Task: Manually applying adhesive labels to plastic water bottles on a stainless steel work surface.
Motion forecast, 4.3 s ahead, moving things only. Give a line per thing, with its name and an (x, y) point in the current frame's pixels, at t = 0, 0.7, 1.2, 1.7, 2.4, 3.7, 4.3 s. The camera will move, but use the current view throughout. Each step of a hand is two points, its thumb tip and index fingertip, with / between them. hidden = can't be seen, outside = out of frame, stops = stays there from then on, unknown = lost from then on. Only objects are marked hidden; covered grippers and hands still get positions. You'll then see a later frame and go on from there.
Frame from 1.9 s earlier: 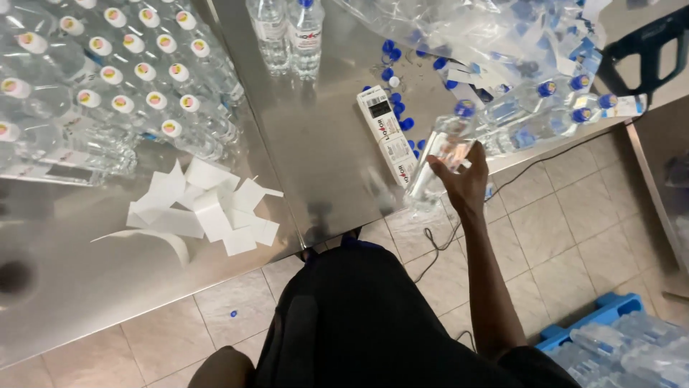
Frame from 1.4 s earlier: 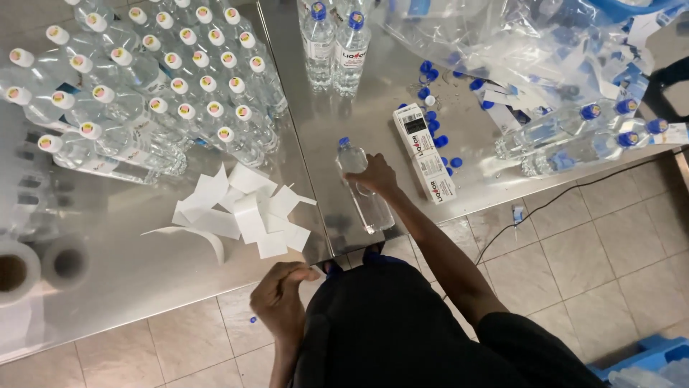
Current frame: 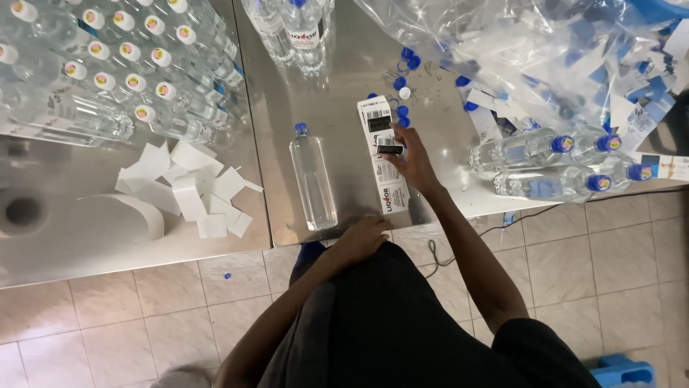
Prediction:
printed LIQUOR adhesive label: (389, 167) (393, 177) (394, 177) (396, 185) (435, 242) (305, 195) (312, 244)
left hand: (390, 236)/(394, 227) (380, 163)/(387, 139) (382, 155)/(385, 138) (369, 156)/(393, 140) (378, 154)/(392, 142) (299, 217)/(303, 196) (297, 227)/(300, 196)
right hand: (384, 155)/(390, 127) (394, 148)/(395, 142) (402, 205)/(417, 200) (412, 221)/(415, 212) (457, 288)/(458, 275) (319, 218)/(322, 209) (320, 232)/(313, 213)

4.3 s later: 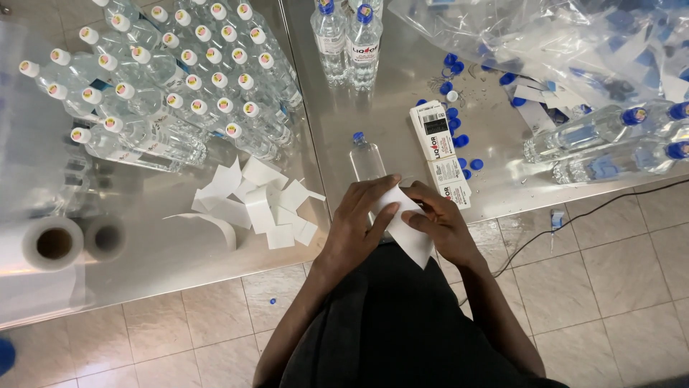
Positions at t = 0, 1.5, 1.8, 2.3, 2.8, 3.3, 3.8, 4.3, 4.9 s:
printed LIQUOR adhesive label: (405, 224) (373, 184) (376, 173) (402, 179) (405, 190) (391, 182) (403, 182) stops
left hand: (396, 205)/(398, 176) (289, 200)/(277, 186) (371, 206)/(366, 185) (373, 202)/(383, 188) (393, 211)/(388, 196) (385, 205)/(381, 191) (354, 190)/(365, 191) (380, 197)/(377, 182) (365, 192)/(362, 177)
right hand: (406, 216)/(397, 199) (380, 202)/(382, 197) (384, 191)/(375, 179) (403, 192)/(399, 182) (404, 204)/(398, 201) (396, 200)/(391, 202) (420, 190)/(404, 168) (411, 195)/(401, 179) (428, 183)/(407, 173)

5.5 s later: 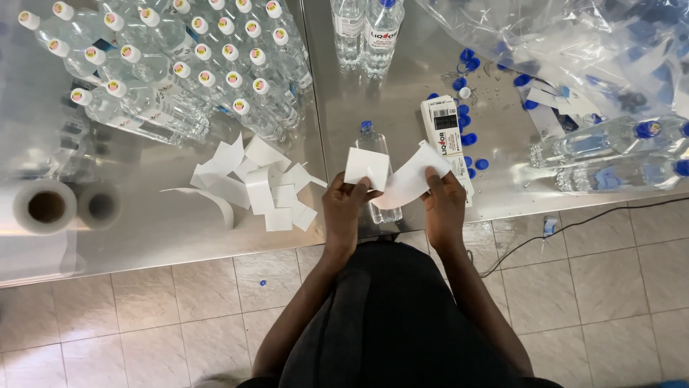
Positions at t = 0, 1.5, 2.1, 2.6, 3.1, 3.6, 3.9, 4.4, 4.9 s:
printed LIQUOR adhesive label: (415, 177) (422, 176) (410, 169) (411, 162) (415, 169) (413, 168) (415, 169) (414, 170) (412, 175)
square white backing paper piece: (366, 169) (282, 175) stops
narrow white backing paper strip: hidden hidden (344, 155) (307, 185) stops
white backing paper piece: hidden hidden hidden hidden hidden (387, 175) (381, 172) (363, 170) (361, 166)
left hand: (367, 179)/(365, 168) (385, 187)/(390, 182) (327, 166)/(325, 156) (385, 196)/(376, 177) (376, 181)/(382, 173) (371, 178)/(379, 171) (368, 176)/(380, 164) (370, 175)/(385, 169) (372, 185)/(379, 176)
right hand: (428, 169)/(423, 160) (400, 182)/(402, 173) (425, 168)/(420, 167) (411, 167)/(406, 157) (427, 173)/(416, 161) (405, 178)/(407, 165) (411, 175)/(409, 161) (419, 174)/(415, 166) (429, 169)/(406, 175)

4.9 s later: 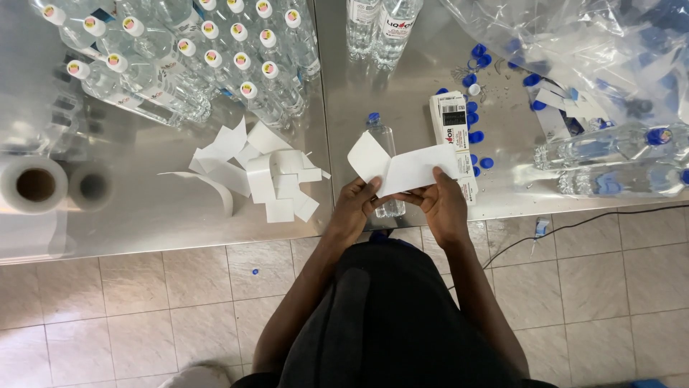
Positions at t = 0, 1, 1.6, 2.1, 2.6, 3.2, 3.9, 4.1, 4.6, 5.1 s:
printed LIQUOR adhesive label: (420, 169) (432, 156) (352, 173) (383, 183) (403, 159) (388, 156) (383, 143) (383, 143) (382, 143) (372, 146)
left hand: (378, 178)/(386, 169) (332, 195)/(329, 168) (360, 172)/(354, 159) (374, 206)/(378, 168) (397, 196)/(383, 162) (372, 155)/(366, 156) (365, 146)/(356, 146) (366, 144)/(356, 146) (366, 143)/(356, 147) (357, 138)/(353, 143)
right hand: (438, 164)/(414, 169) (408, 185)/(425, 163) (387, 214)/(389, 206) (403, 202)/(406, 180) (413, 148)/(412, 156) (410, 150)/(415, 163) (402, 138)/(412, 150) (402, 136)/(415, 150) (398, 138)/(404, 148) (394, 141)/(396, 154)

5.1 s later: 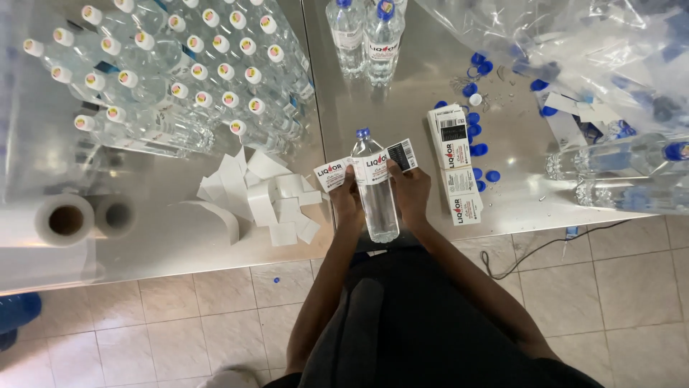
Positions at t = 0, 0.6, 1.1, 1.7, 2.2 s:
clear water bottle with blue cap: (374, 188) (327, 201) (316, 236) (358, 245) (336, 330)
printed LIQUOR adhesive label: (368, 168) (328, 192) (315, 229) (370, 235) (355, 309)
left hand: (351, 163)/(350, 166) (319, 169)/(339, 161) (321, 188)/(335, 182) (357, 312)/(333, 221) outside/(348, 342)
right hand: (390, 162)/(393, 175) (329, 236)/(340, 197) (329, 282)/(355, 219) (354, 253)/(380, 202) (356, 305)/(340, 256)

